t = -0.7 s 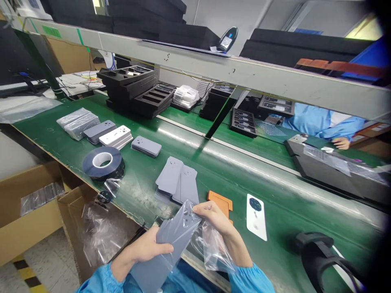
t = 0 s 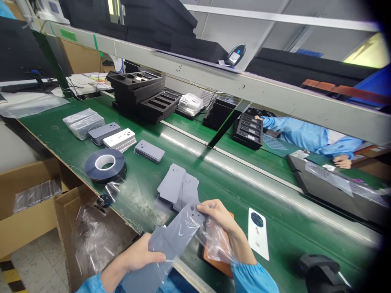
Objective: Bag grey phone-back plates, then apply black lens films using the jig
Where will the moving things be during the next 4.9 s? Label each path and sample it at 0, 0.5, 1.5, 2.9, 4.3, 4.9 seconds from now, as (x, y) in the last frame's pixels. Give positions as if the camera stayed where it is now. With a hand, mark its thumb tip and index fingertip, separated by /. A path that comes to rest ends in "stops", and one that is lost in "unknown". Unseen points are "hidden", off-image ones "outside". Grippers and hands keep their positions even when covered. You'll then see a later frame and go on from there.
bunch of clear sleeves with grey plates: (156, 260) (165, 245) (169, 271) (162, 282) (163, 262) (164, 266)
bunch of empty clear bags: (216, 243) (201, 235) (196, 286) outside (202, 216) (193, 280)
grey phone-back plate: (182, 229) (188, 209) (188, 195) (188, 195) hidden hidden
grey phone-back plate: hidden hidden hidden (172, 265) (187, 195) (189, 205)
left hand: (167, 259)/(166, 245) (171, 245)/(168, 236) (182, 254)/(182, 247) (185, 264)/(185, 254) (175, 248)/(173, 245) (173, 233)/(173, 238)
right hand: (196, 206)/(207, 216) (198, 198)/(197, 207) (191, 238)/(196, 254) (181, 254)/(188, 257) (192, 190)/(201, 199) (188, 235)/(185, 242)

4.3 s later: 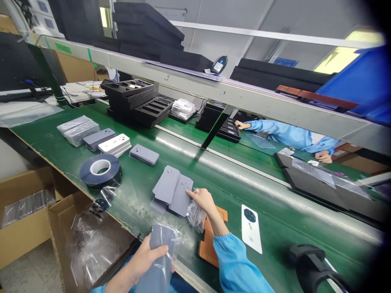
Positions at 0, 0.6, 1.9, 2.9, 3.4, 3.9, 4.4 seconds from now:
bunch of clear sleeves with grey plates: (159, 260) (160, 265) (156, 271) (153, 262) (159, 265) (156, 278) (158, 275)
bunch of empty clear bags: (196, 215) (188, 276) (188, 285) (191, 216) (194, 275) (191, 278) (194, 273)
grey phone-back plate: (181, 195) (183, 204) (183, 204) hidden hidden hidden hidden
grey phone-back plate: hidden hidden (170, 252) (181, 194) (183, 205) stops
left hand: (170, 245)/(168, 244) (168, 232)/(169, 238) (170, 262)/(170, 242) (167, 245)/(166, 241) (175, 251)/(173, 243) (173, 250)/(170, 242) (176, 261)/(176, 248)
right hand: (186, 190)/(194, 199) (183, 233)/(180, 241) (183, 230)/(193, 246) (187, 192)/(197, 199) (179, 231)/(184, 239) (189, 241)/(185, 237) (182, 235)/(193, 252)

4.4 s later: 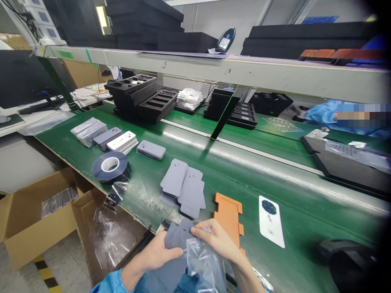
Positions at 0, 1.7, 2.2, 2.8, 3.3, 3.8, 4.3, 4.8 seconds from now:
bunch of clear sleeves with grey plates: (168, 265) hidden hidden (149, 274) (130, 257) (108, 232) hidden hidden
bunch of empty clear bags: (205, 265) hidden hidden (175, 263) (213, 221) (209, 207) (126, 238) hidden
grey phone-back plate: (178, 238) hidden hidden (159, 246) (193, 204) (191, 194) stops

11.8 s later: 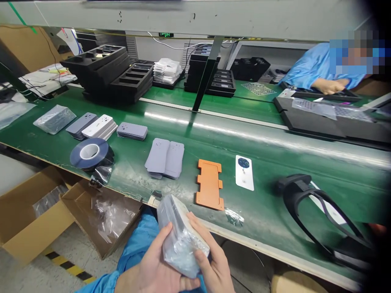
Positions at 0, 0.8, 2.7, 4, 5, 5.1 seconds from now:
plastic-wrapped stack of white plates: (182, 237) (177, 217) (177, 229) (181, 251) (182, 280) (182, 281)
left hand: (173, 223)/(195, 233) (183, 222)/(189, 219) (182, 252)/(171, 229) (178, 243)/(180, 234) (160, 260)/(173, 243) (158, 266)/(173, 244)
right hand: (195, 249)/(191, 224) (196, 249)/(195, 245) unknown

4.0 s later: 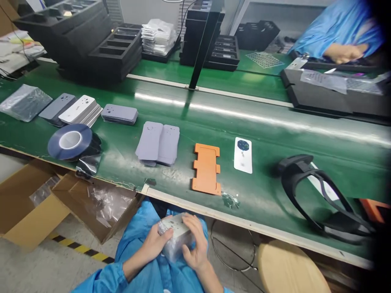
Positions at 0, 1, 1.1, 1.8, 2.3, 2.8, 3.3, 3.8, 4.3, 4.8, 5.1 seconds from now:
orange jig: (206, 168) (206, 168) (206, 168) (207, 166) (230, 165) stops
plastic-wrapped stack of white plates: (176, 235) (175, 268) (175, 269) (167, 209) (190, 192) (186, 189) (185, 186) (190, 182) (202, 194) (207, 180) (203, 174)
left hand: (172, 228)/(175, 218) (151, 254)/(166, 231) (148, 261)/(166, 233) (166, 197)/(164, 184) (190, 184)/(178, 170) (173, 183)/(175, 172) (171, 208)/(171, 192) (180, 205)/(179, 191) (201, 228)/(200, 175) (212, 205)/(203, 154) (208, 199)/(198, 146)
right hand: (182, 245)/(183, 221) (172, 290)/(207, 257) outside/(207, 250) (199, 186)/(208, 171) (214, 181)/(222, 168) (194, 219)/(191, 225) (181, 224)/(180, 215) (193, 214)/(190, 213) (218, 209)/(212, 212) (226, 186)/(218, 182) (225, 175)/(216, 175)

